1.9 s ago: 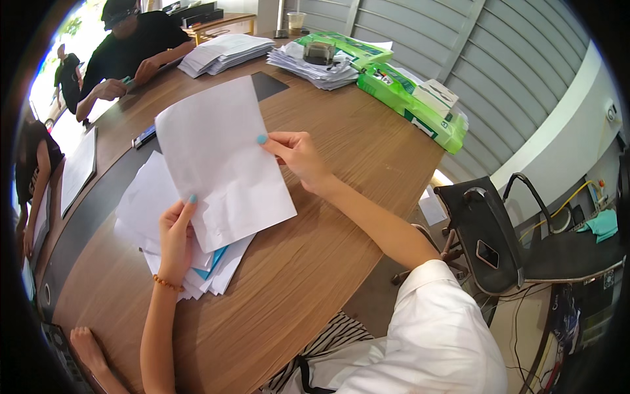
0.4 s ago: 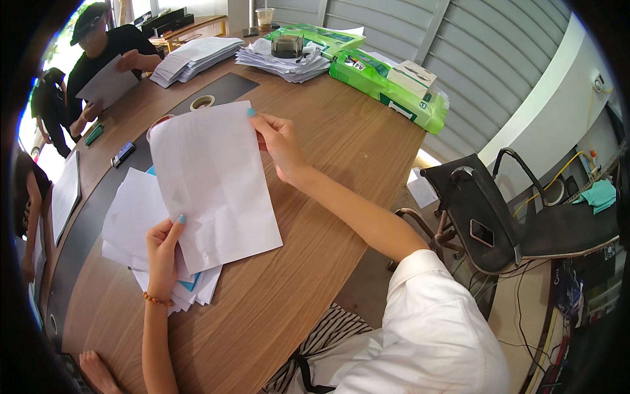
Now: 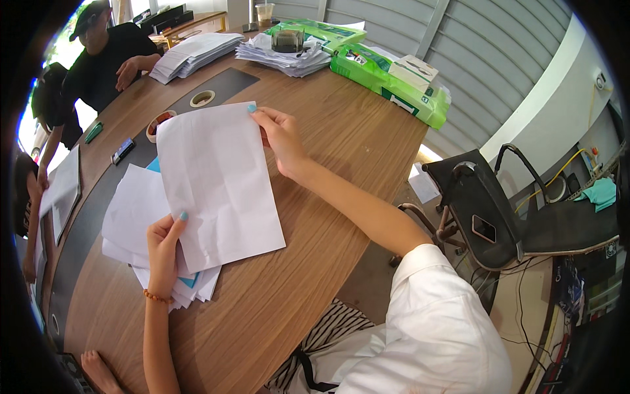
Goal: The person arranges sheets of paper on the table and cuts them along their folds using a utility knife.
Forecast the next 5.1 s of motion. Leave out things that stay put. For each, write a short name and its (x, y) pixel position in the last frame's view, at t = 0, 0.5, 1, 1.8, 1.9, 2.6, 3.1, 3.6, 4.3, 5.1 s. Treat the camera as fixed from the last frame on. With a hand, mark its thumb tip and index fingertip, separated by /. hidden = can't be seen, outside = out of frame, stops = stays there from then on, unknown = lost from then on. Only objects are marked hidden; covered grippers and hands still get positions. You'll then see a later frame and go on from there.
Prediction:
folded white paper sheet: (220, 185) (223, 184) (206, 178) (241, 117) (235, 112) (110, 170) (170, 181) (176, 205) (161, 214) (153, 232)
left hand: (183, 212)/(194, 219) (190, 217)/(199, 219) (173, 204)/(188, 201) (164, 202)/(170, 188) (167, 199)/(173, 185) (177, 200)/(181, 188) (147, 197)/(168, 186) (112, 233)/(132, 224) (112, 242)/(137, 238) (139, 255)/(154, 252)
right hand: (253, 110)/(245, 121) (264, 106)/(261, 118) (238, 133)/(231, 138) (270, 95)/(269, 88) (262, 88)/(261, 80) (128, 148)/(111, 137) (183, 152)/(180, 150) (190, 181)/(191, 174) (177, 185)/(175, 177) (192, 218)/(199, 220)

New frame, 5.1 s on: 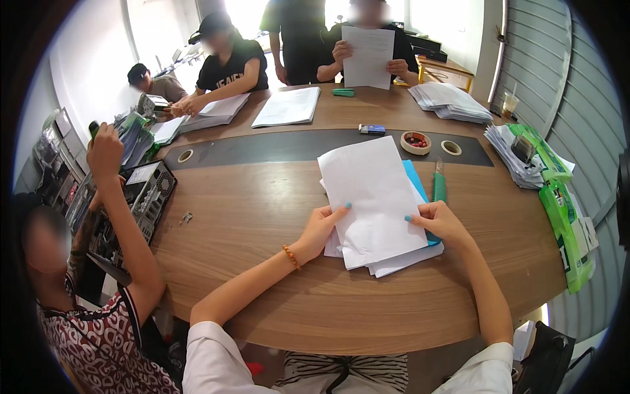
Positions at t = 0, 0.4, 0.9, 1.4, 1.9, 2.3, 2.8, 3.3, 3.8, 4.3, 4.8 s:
folded white paper sheet: (372, 202) (368, 196) (374, 198) (372, 195) (373, 198) (373, 200) (377, 204) (376, 205) (378, 213) (374, 228) (375, 234)
right hand: (408, 220)/(409, 225) (415, 228)/(417, 234) (421, 233)/(425, 235) (423, 230)/(425, 235) (421, 225)/(424, 226) (420, 216)/(424, 225) (423, 205)/(421, 208) (419, 210)/(420, 213) (421, 206)/(420, 208) (445, 188)/(444, 179) (436, 202)/(442, 186)

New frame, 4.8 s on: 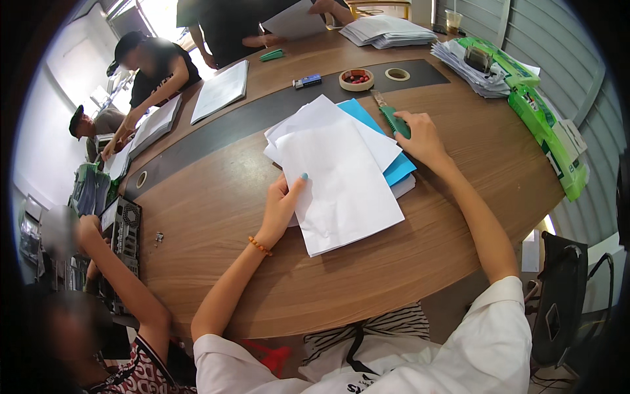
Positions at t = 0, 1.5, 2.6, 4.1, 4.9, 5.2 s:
folded white paper sheet: (338, 187) (345, 182) (341, 169) stops
green utility knife: (392, 117) (417, 86) (433, 216) (424, 205) (420, 196) (413, 191)
left hand: (303, 178)/(308, 182) (358, 163)/(346, 137) (359, 172)/(343, 135) (375, 187)/(355, 142) stops
right hand: (395, 135)/(397, 117) (420, 99)/(421, 80) (470, 246)/(457, 229) (453, 224)/(448, 201) (454, 212)/(447, 190) (450, 205)/(442, 182)

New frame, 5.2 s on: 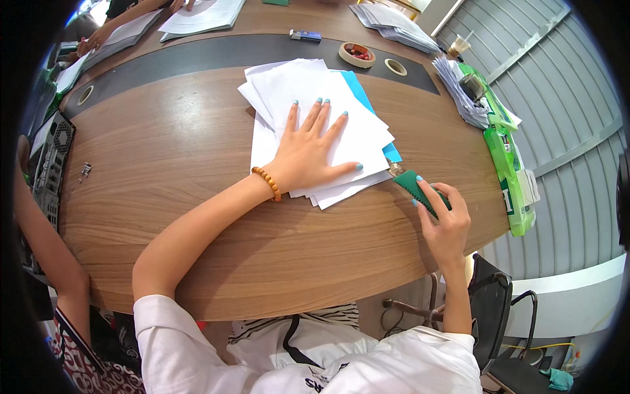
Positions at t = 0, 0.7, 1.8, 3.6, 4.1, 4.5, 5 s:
green utility knife: (409, 182) (409, 174) (401, 154) (389, 130) (379, 116) (370, 101) (380, 78)
right hand: (422, 205)/(424, 182) (425, 197)/(426, 173) (415, 176)/(415, 152) (403, 151)/(403, 129) (393, 134)/(392, 113) (383, 117)/(382, 98) (385, 96)/(390, 79)

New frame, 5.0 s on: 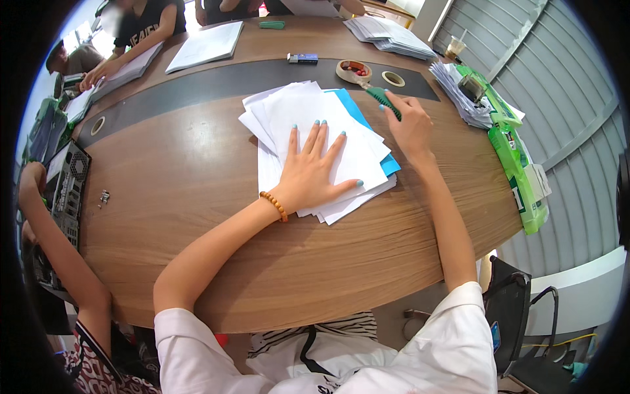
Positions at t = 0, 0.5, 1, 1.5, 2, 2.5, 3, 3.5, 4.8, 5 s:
folded white paper sheet: (323, 153) (323, 153) (321, 149) (335, 123) (266, 139) (198, 184) stops
folded white paper sheet: hidden hidden hidden hidden (342, 138) (342, 138) (324, 135) (311, 126) (303, 139) (303, 139)
green utility knife: (376, 94) (373, 107) (362, 107) (393, 92) (362, 97) (383, 91) (361, 103) (359, 99) (399, 196) (397, 203)
right hand: (383, 111)/(385, 93) (372, 133)/(375, 132) (365, 144)/(372, 130) (379, 129)/(386, 120) (352, 137)/(361, 130) (372, 123)/(378, 120) (359, 136)/(371, 123) (337, 144)/(354, 127) (410, 212)/(415, 188) (410, 219)/(414, 196)

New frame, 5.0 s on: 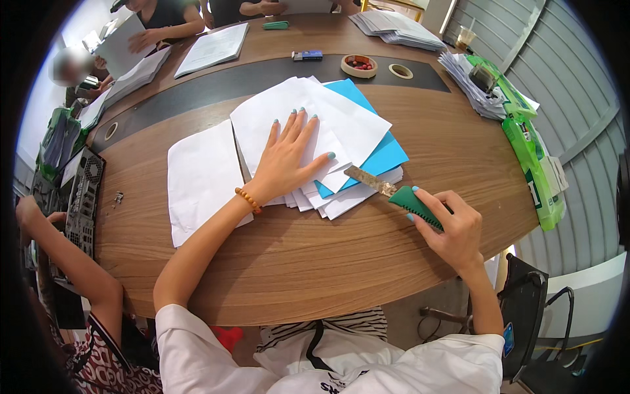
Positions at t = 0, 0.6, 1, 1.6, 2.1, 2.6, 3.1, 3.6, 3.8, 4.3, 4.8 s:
green utility knife: (404, 197) (401, 195) (389, 189) (389, 181) (375, 167) (374, 158) (375, 153) (360, 139) (357, 135) (394, 121) hidden
right hand: (417, 215)/(420, 190) (416, 213)/(418, 188) (402, 207)/(405, 182) (402, 202)/(404, 177) (391, 185)/(392, 162) (390, 176)/(397, 150) (401, 174)/(403, 152) (384, 157)/(387, 135) (383, 152)/(385, 131) (420, 140)/(420, 118) unknown

